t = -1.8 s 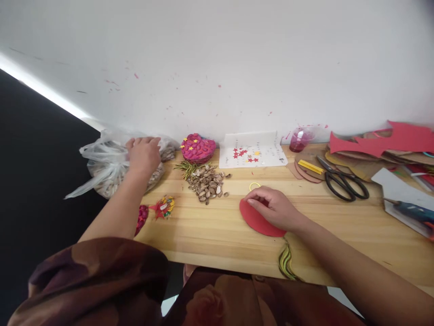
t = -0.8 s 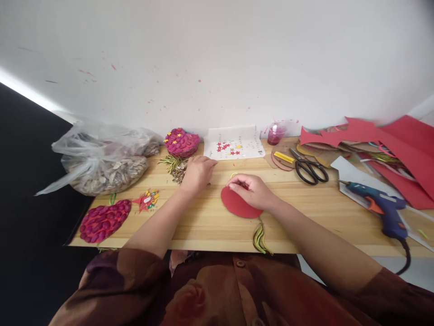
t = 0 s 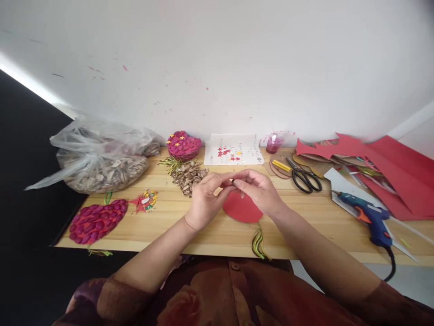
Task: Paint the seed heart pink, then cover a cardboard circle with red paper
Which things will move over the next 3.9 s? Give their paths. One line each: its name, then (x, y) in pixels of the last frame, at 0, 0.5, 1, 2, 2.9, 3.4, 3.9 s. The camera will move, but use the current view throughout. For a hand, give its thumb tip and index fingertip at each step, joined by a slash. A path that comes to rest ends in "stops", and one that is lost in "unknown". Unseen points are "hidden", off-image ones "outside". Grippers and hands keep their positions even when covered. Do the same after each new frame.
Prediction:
black-handled scissors: (299, 174) (299, 174) (299, 174) (292, 163) (257, 174) (246, 178) (245, 180)
brown seed shell: (232, 180) (238, 165) (238, 175) (232, 167) stops
left hand: (232, 187)/(236, 175) (237, 166)/(237, 163) (237, 177)/(237, 172) (229, 171)/(230, 164) (228, 169)/(229, 163) (227, 170)/(229, 163) (229, 173)/(229, 168)
right hand: (234, 182)/(233, 178) (243, 166)/(237, 163) (241, 172)/(234, 170) (294, 168)/(294, 169) (257, 177)/(261, 176) (242, 185)/(253, 181) (241, 187)/(251, 183)

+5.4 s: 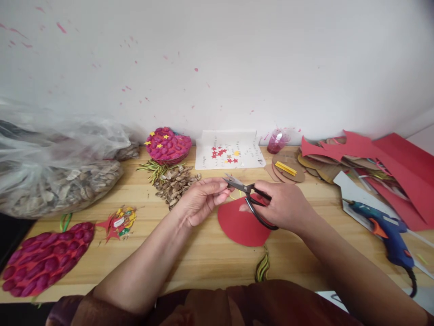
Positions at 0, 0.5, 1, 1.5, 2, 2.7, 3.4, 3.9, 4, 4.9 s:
left hand: (226, 187)/(230, 183) (231, 183)/(226, 174) (234, 184)/(225, 180) (234, 186)/(227, 183) (234, 183)/(225, 181) (235, 183)/(224, 181) (235, 184)/(224, 181) (235, 185)/(225, 183) (234, 184)/(225, 183) (233, 182)/(223, 178)

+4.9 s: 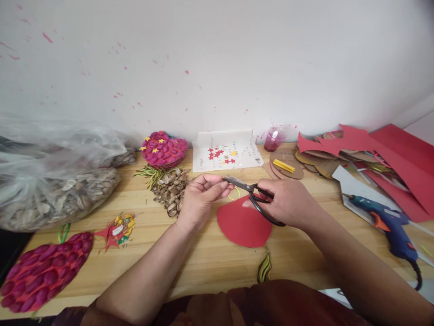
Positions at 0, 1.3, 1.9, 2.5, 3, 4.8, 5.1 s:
black-handled scissors: (253, 192) (255, 193) (256, 194) (261, 183) (257, 178) hidden hidden
brown seed shell: (227, 181) (228, 185) (228, 187) (231, 184) (239, 189) (186, 242) (204, 229)
left hand: (230, 184)/(220, 180) (228, 186)/(220, 178) (228, 188)/(225, 179) (231, 187)/(227, 180) (241, 196)/(237, 188) (178, 249)/(183, 242) (165, 253)/(172, 248)
right hand: (248, 201)/(267, 201) (251, 201)/(270, 201) (258, 199)/(272, 201) (249, 192)/(267, 195) (245, 197)/(248, 196) unknown

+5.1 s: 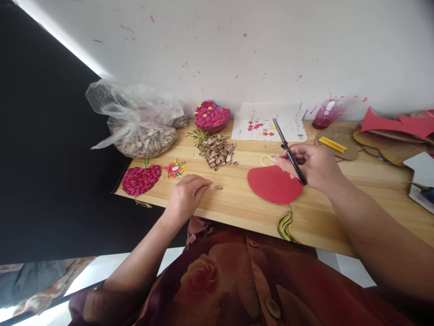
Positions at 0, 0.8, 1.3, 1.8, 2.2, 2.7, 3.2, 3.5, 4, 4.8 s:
left hand: (207, 185)/(211, 184) (225, 186)/(225, 188) (235, 178)/(235, 182) (223, 152)/(226, 153) (224, 155)/(226, 153) (221, 160)/(224, 158) (227, 159)/(230, 156) (240, 154)/(245, 154) (226, 154)/(228, 155) (229, 160)/(231, 158)

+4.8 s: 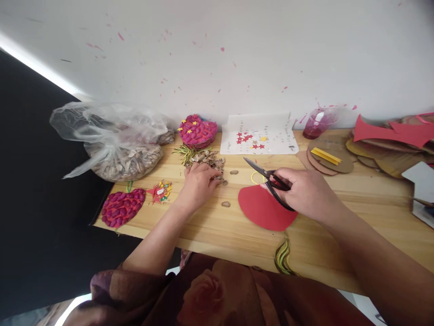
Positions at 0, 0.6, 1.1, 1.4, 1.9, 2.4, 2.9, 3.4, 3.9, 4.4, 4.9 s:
left hand: (217, 179)/(220, 176) (215, 179)/(218, 181) (223, 188)/(227, 187) (212, 180)/(216, 179) (221, 189)/(225, 188) (228, 191)/(231, 193) (223, 180)/(225, 181) (227, 180)/(229, 182) (228, 178)/(233, 180) (220, 168)/(223, 168) (224, 172)/(227, 169)

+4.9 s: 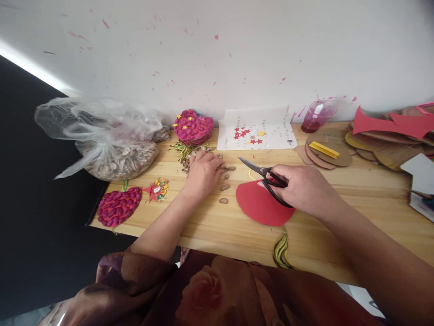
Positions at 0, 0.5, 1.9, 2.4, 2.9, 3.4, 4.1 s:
left hand: (222, 169)/(224, 166) (224, 168)/(225, 170) (221, 171)/(224, 172) (223, 170)/(225, 175) (219, 170)/(222, 170) (224, 171)/(225, 176) (243, 163)/(234, 166)

